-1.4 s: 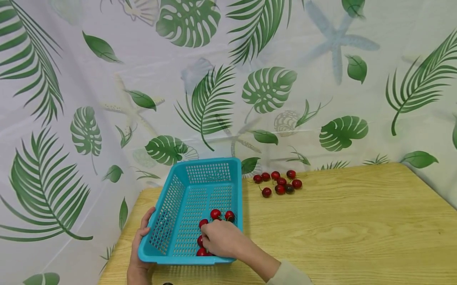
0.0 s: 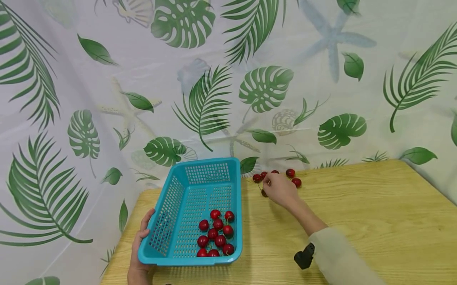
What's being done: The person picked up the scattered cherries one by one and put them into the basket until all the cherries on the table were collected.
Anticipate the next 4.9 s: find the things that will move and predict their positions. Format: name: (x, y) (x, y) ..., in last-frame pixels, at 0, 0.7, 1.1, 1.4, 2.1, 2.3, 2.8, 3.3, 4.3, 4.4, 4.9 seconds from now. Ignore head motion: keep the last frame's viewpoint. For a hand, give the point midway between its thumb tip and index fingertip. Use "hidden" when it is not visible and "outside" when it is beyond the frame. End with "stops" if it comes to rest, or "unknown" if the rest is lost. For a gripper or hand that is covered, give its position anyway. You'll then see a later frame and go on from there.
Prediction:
red cherry: (257, 178) (257, 178) (257, 178) (257, 178) (258, 188) (258, 191) (249, 181) (210, 207) (192, 248) stops
right hand: (269, 182) (264, 185) (255, 186) (252, 185) (259, 180) (261, 179) (257, 169) (222, 192) (213, 237) (213, 236) (209, 235)

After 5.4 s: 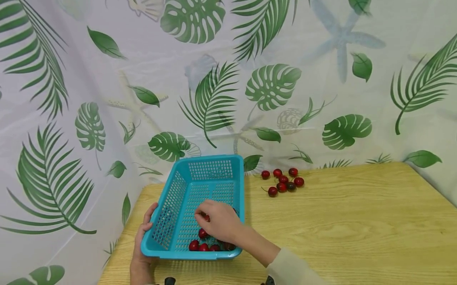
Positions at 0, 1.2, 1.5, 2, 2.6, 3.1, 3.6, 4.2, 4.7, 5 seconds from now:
red cherry: (273, 192) hidden hidden hidden hidden (275, 191) (280, 195) (283, 199) (268, 194) (255, 194)
right hand: (207, 210) (267, 190) (269, 186) (270, 187) (274, 194) (277, 183) (284, 196) (287, 200) (274, 193) (259, 192)

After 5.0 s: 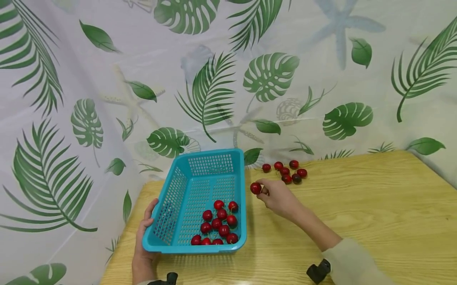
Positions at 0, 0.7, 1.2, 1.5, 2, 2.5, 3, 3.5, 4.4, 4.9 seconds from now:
red cherry: (256, 188) (232, 214) (214, 233) stops
red cherry: (286, 179) (286, 179) (286, 179) (286, 179) (286, 179) (286, 179) (286, 179) (285, 180) (282, 193) (283, 196)
right hand: (260, 186) (223, 219) (230, 223) (223, 219) (257, 182) (288, 180) (288, 178) (292, 176) (291, 190) (293, 196)

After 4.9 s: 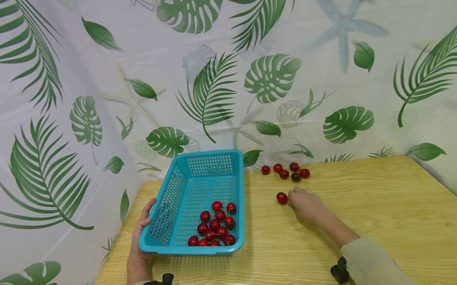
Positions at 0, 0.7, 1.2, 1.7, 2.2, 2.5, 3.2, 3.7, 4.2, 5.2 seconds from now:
red cherry: (282, 198) (239, 182) (193, 229) (198, 230) (197, 219) (196, 222) (193, 225) stops
right hand: (292, 198) (252, 187) (216, 216) (212, 222) (216, 227) (213, 227) (212, 201) (260, 177) (299, 169) (297, 179)

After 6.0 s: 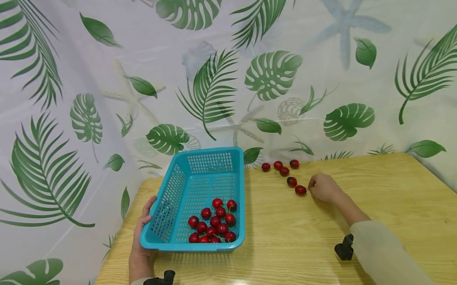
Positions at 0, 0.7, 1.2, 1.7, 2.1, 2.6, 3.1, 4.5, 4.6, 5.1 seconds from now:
red cherry: (301, 190) (287, 192) (274, 181) (238, 186) (210, 210) (201, 228) stops
right hand: (311, 185) (302, 195) (286, 189) (255, 195) (232, 209) (220, 218) (219, 223) (219, 220) stops

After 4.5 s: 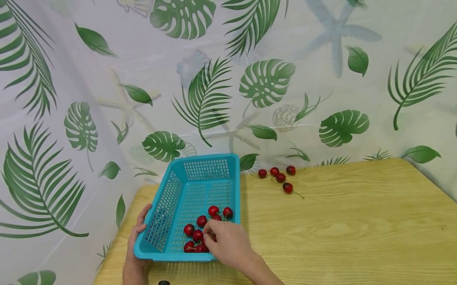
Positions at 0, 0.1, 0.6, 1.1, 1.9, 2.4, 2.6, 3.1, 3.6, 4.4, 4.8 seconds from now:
dark red cherry: (288, 188) (288, 188) (288, 188) (288, 188) (288, 188) (286, 188) (287, 188) (280, 185) (254, 175) (205, 201) hidden
right hand: (214, 228) (214, 227) (215, 225) (250, 195) (294, 178) (295, 188) (296, 189) (289, 187) (265, 178) (226, 199) (229, 206)

